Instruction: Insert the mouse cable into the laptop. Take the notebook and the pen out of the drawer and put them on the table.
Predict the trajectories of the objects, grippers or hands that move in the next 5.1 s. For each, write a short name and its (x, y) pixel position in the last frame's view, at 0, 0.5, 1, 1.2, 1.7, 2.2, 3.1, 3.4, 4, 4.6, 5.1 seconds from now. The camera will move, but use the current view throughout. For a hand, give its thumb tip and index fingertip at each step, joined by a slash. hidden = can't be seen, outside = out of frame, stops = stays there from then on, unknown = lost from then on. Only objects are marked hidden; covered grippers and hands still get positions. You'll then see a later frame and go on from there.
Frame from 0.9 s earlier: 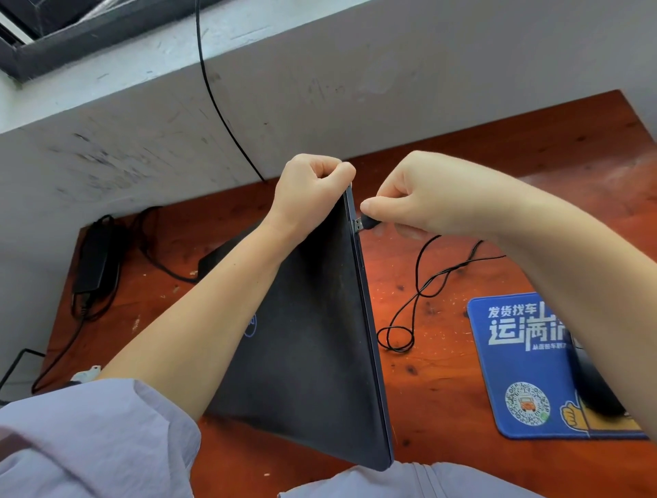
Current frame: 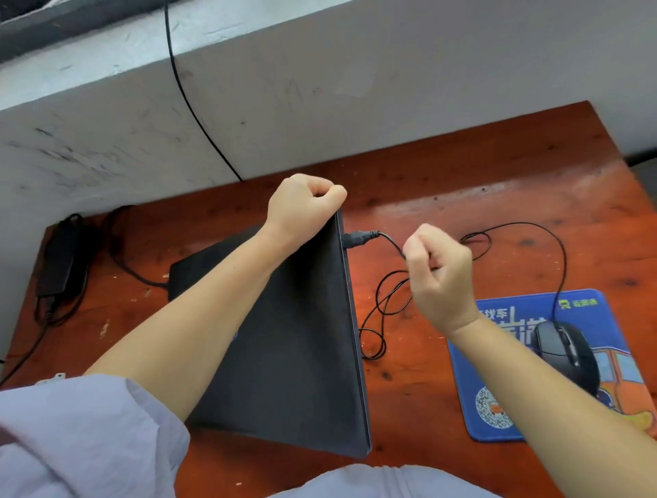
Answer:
black Dell laptop: (282, 339) (295, 332) (304, 331) (273, 322) (332, 187) stops
black mouse cable with USB plug: (390, 287) (442, 258) (475, 245) stops
left hand: (334, 192)/(317, 212) (357, 206)/(342, 224) (370, 226)/(360, 243) (376, 226)/(361, 242) (388, 271)/(391, 250) outside outside outside outside outside outside
right hand: (412, 235)/(414, 264) (399, 332)/(375, 310) (467, 327)/(448, 291) (461, 318)/(439, 284) (530, 302)/(506, 279) outside outside outside outside outside outside

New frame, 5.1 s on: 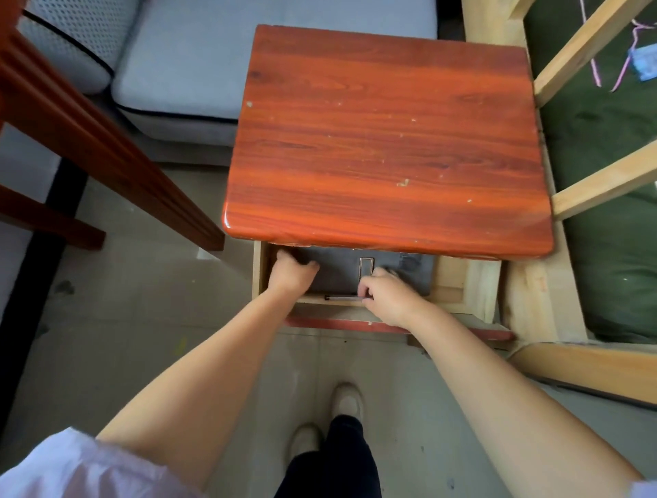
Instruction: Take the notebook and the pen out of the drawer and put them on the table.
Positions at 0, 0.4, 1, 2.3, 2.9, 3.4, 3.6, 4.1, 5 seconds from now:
wooden drawer with red front: (378, 296) (378, 296) (378, 296) (384, 258) hidden hidden hidden hidden hidden
gray ring-bound notebook: (354, 270) (367, 271) (347, 435) (360, 264) (142, 420) hidden hidden hidden hidden
pen: (349, 298) (373, 290) (564, 373) (442, 285) (307, 367) hidden hidden hidden hidden
left hand: (313, 261)/(293, 252) (318, 246)/(313, 252) (279, 383)/(296, 355) (308, 279)/(322, 272) (83, 398)/(71, 401) unknown
right hand: (361, 296)/(360, 298) (385, 293)/(377, 287) (539, 363)/(519, 404) (419, 275)/(420, 250) (457, 292)/(432, 274) unknown

